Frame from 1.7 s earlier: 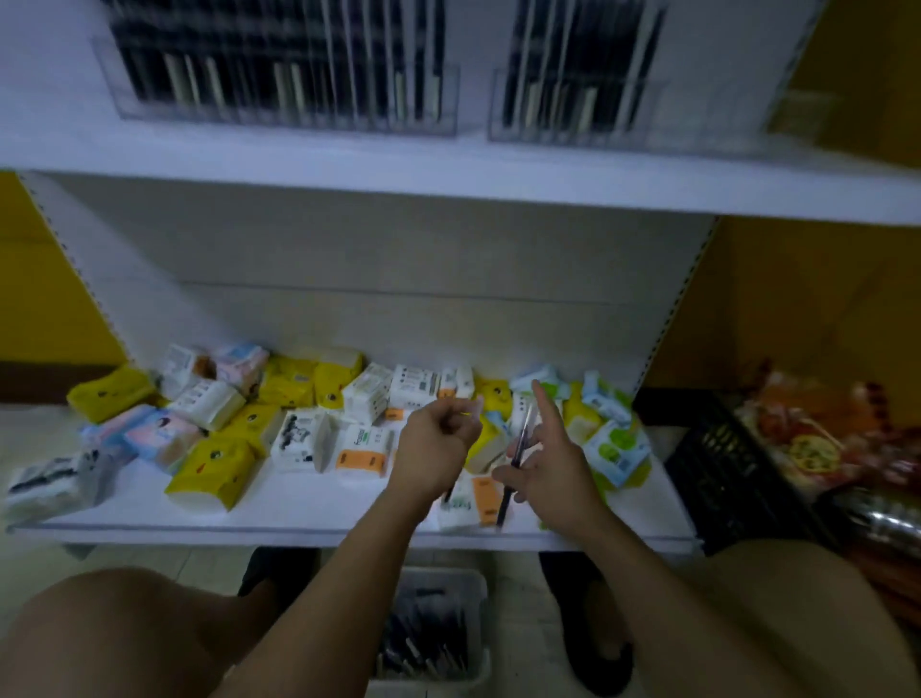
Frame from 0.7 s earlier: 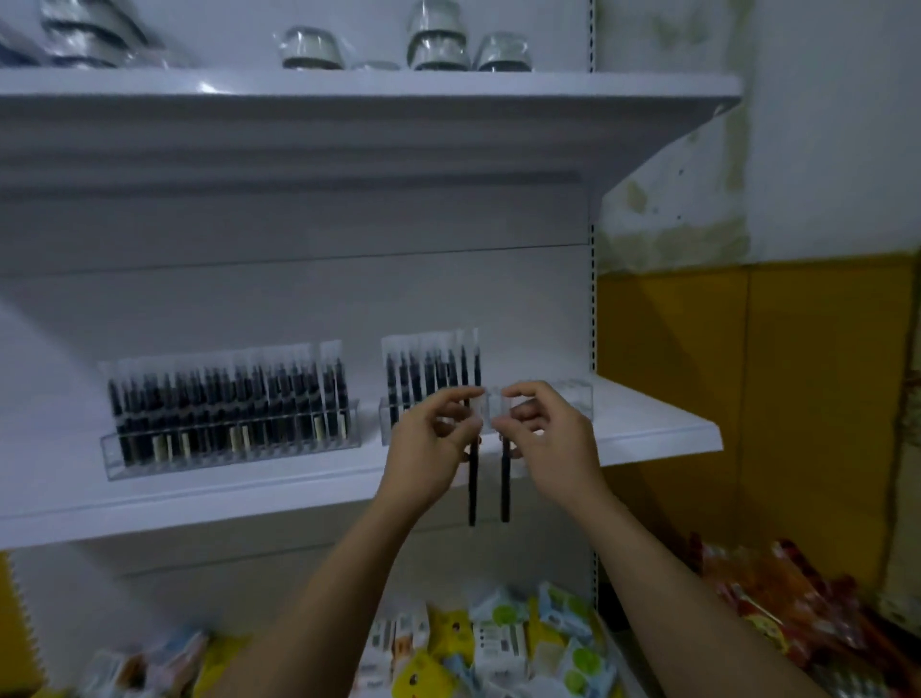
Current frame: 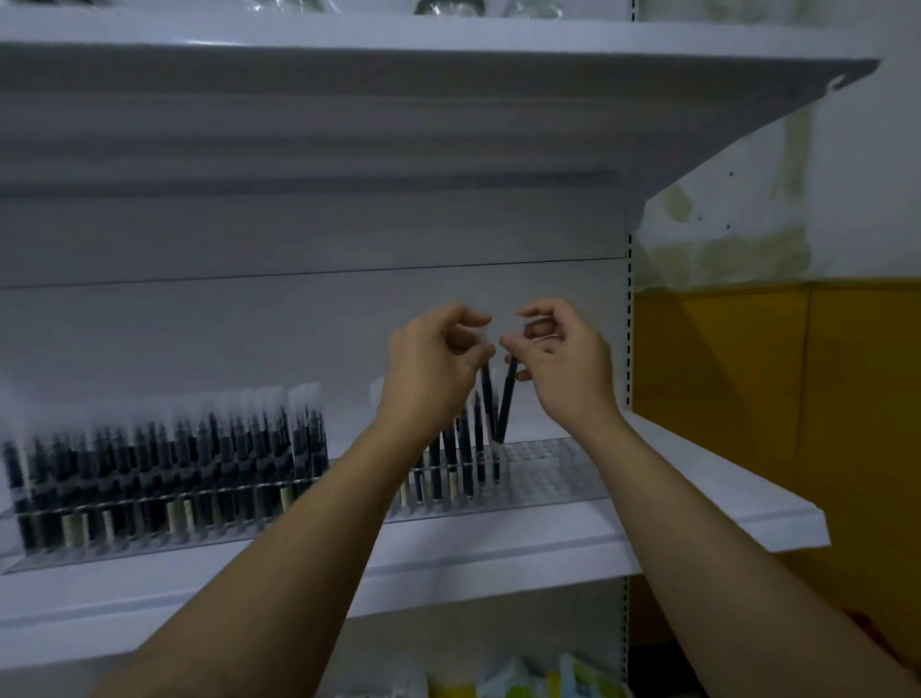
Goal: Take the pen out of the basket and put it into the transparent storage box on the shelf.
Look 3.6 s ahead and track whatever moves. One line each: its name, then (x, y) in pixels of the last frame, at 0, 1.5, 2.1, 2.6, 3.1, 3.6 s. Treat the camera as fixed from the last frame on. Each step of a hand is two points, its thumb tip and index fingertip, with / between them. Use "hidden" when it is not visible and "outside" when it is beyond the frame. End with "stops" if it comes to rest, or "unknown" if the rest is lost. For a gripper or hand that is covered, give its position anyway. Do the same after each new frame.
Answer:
black pen with clear cap: (488, 389) (475, 425) hidden hidden hidden hidden
black pen with clear cap: (508, 389) (494, 428) stops
left hand: (490, 342)/(488, 322) (459, 409)/(455, 370) outside/(397, 664) outside outside outside
right hand: (502, 332)/(517, 313) (494, 423)/(496, 366) outside/(425, 665) outside outside outside

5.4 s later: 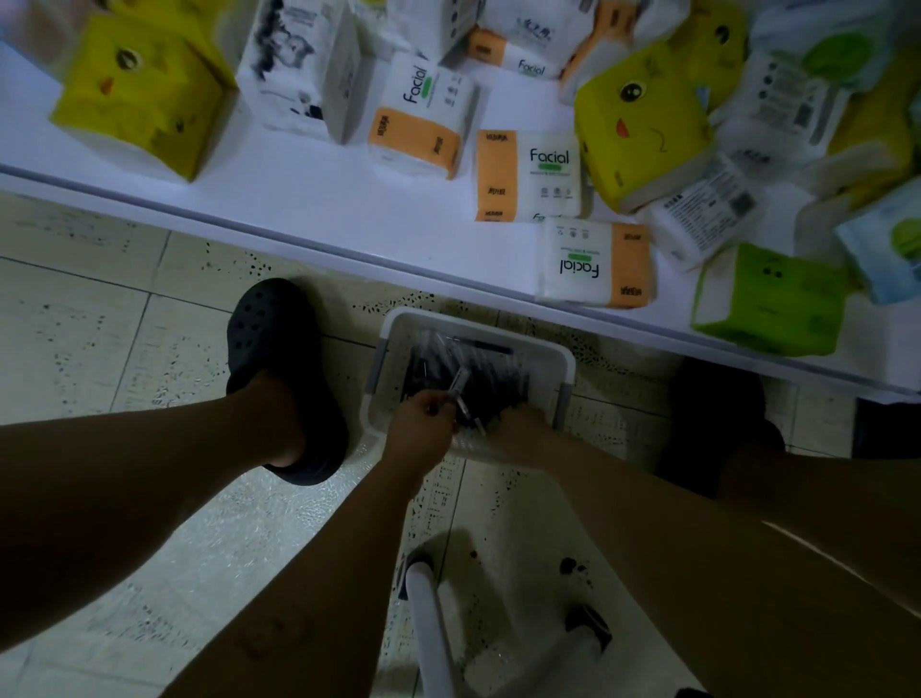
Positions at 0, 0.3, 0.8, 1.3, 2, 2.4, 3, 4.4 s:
black pen with cream end: (449, 399) (460, 395) (494, 383) (581, 385) hidden hidden hidden hidden
black pen with clear cap: hidden hidden (543, 411) (649, 389) hidden hidden hidden hidden
left hand: (450, 400)/(456, 397) (455, 410)/(466, 398) (492, 398)/(507, 396) (646, 390)/(638, 411) unknown
right hand: (497, 426)/(499, 424) (499, 422)/(506, 444) (548, 447)/(533, 441) (635, 424)/(630, 411) unknown

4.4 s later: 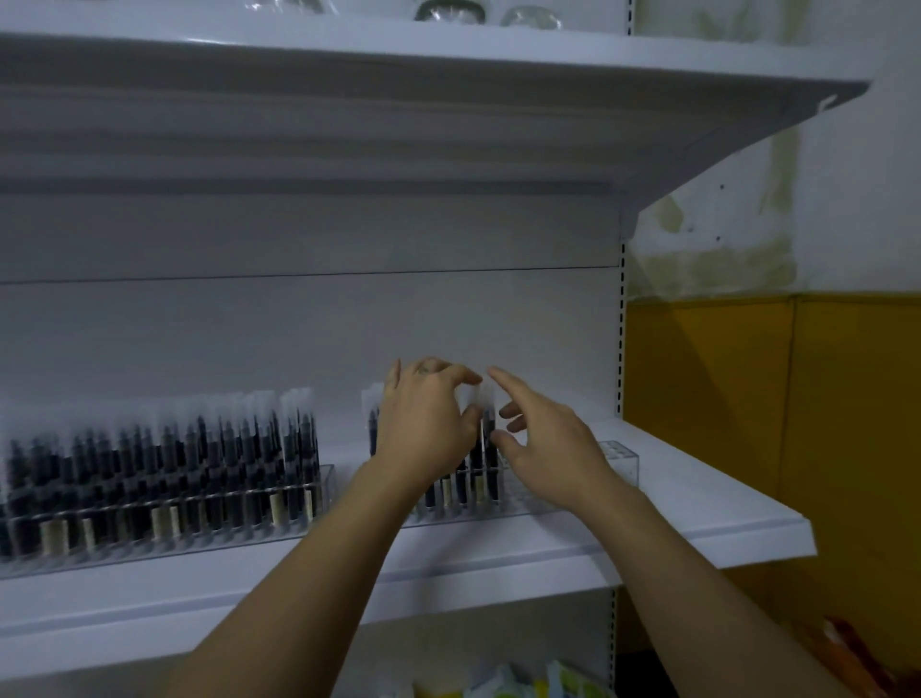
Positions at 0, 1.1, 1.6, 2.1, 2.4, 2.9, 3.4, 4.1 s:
left hand: (479, 397)/(476, 369) outside/(366, 690) outside outside outside outside outside outside
right hand: (490, 426)/(490, 361) outside/(424, 662) outside outside outside outside outside outside

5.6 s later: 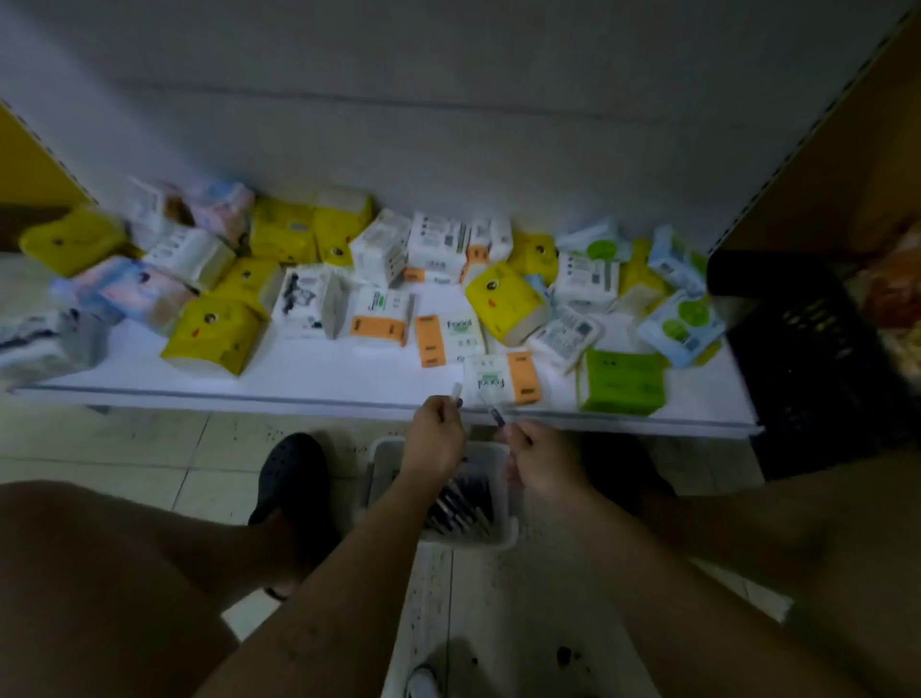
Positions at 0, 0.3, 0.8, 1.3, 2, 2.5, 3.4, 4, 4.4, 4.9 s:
black pen with cream end: (450, 410) (488, 350) (666, 207) hidden hidden hidden hidden outside hidden hidden
black pen with clear cap: (504, 430) (550, 354) (785, 175) outside hidden outside outside stops
left hand: (449, 397)/(459, 404) (507, 322)/(508, 320) (800, 82)/(804, 77) unknown
right hand: (509, 423)/(498, 441) (540, 357)/(543, 345) (845, 107)/(816, 139) unknown

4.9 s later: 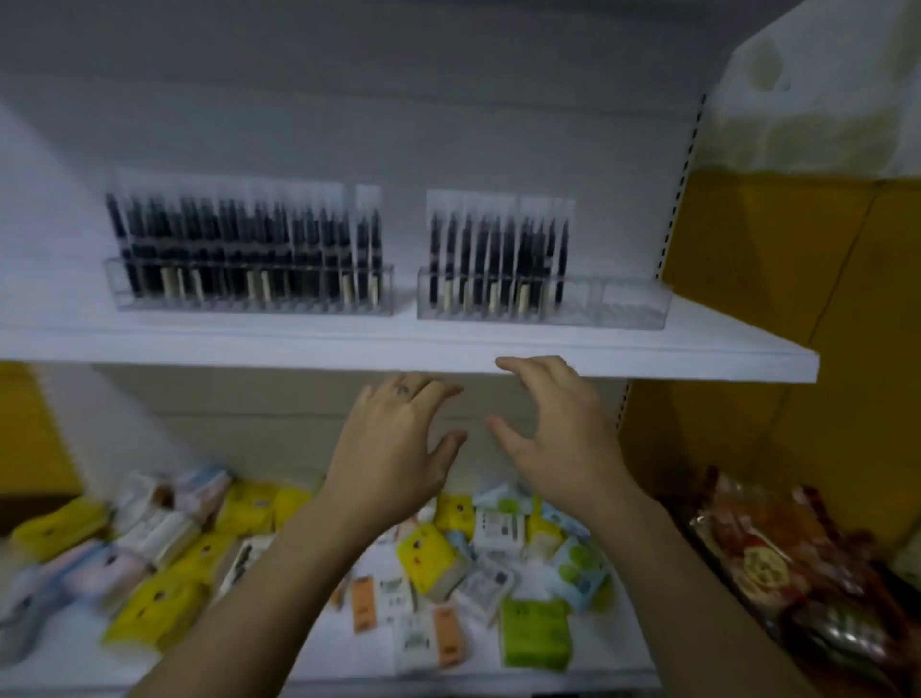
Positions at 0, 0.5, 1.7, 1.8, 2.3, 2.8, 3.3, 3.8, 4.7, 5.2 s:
black pen with clear cap: hidden hidden hidden hidden hidden hidden hidden outside (447, 554) (546, 414)
black pen with cream end: hidden hidden hidden hidden hidden hidden hidden outside (508, 551) (599, 397)
left hand: (464, 432)/(457, 387) (403, 656)/(393, 608) outside outside outside outside outside outside (471, 520)/(472, 531) (578, 371)/(576, 347)
right hand: (487, 410)/(495, 351) (427, 661)/(433, 609) outside outside outside outside outside outside (504, 529)/(484, 528) (595, 376)/(573, 381)

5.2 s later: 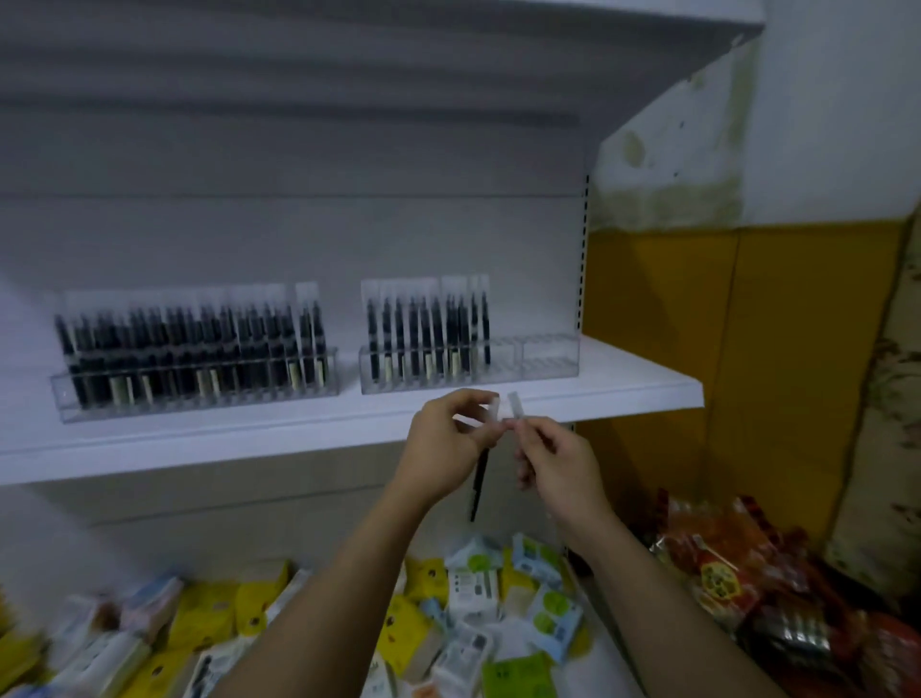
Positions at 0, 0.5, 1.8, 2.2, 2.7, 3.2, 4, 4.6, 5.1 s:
black pen with clear cap: (482, 461) (492, 332) (475, 317) (476, 315) hidden hidden hidden hidden hidden
black pen with cream end: (524, 439) (530, 321) (489, 319) (489, 319) (489, 319) (489, 319) hidden hidden hidden
left hand: (503, 419)/(499, 399) (504, 288)/(504, 263) (482, 285)/(474, 269) (478, 287)/(478, 250) (458, 370)/(454, 320) (406, 552)/(398, 497) outside outside outside
right hand: (518, 421)/(500, 428) (527, 289)/(543, 241) (495, 318)/(489, 262) (489, 321)/(500, 247) (475, 374)/(480, 312) (418, 558)/(426, 495) outside outside outside

